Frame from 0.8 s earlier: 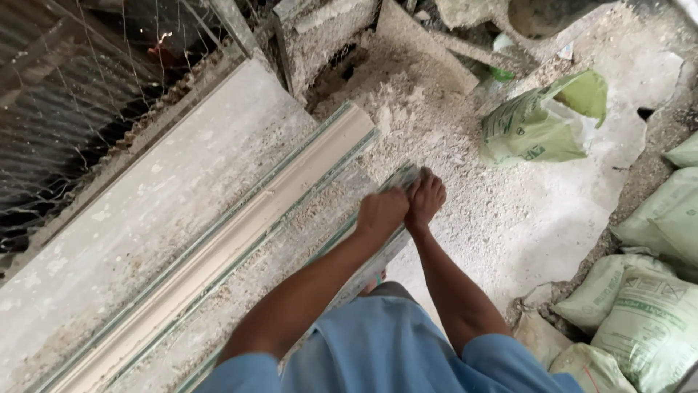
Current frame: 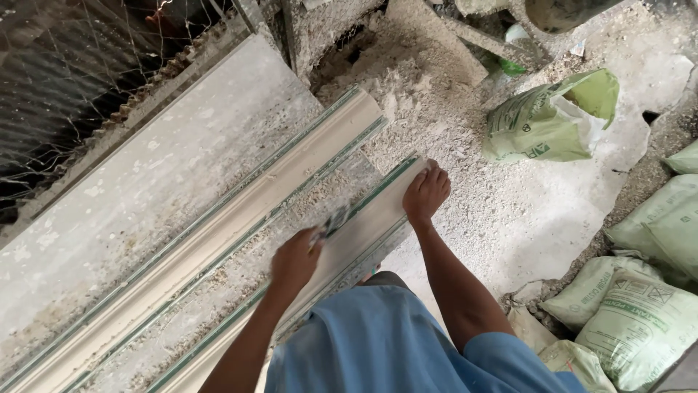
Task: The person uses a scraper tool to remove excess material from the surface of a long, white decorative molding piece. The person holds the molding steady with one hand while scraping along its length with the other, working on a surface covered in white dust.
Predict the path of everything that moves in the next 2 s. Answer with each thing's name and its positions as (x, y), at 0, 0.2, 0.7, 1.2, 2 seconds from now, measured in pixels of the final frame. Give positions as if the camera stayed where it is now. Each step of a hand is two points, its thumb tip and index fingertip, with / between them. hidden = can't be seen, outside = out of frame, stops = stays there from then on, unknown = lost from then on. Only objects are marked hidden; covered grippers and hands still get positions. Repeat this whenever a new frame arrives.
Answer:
small metal scraper: (332, 223) (370, 190) (368, 191) (382, 181) (370, 172)
left hand: (323, 241)/(320, 228) (360, 208)/(355, 196) (362, 208)/(354, 209) (373, 198)/(365, 205) (358, 189)/(359, 187)

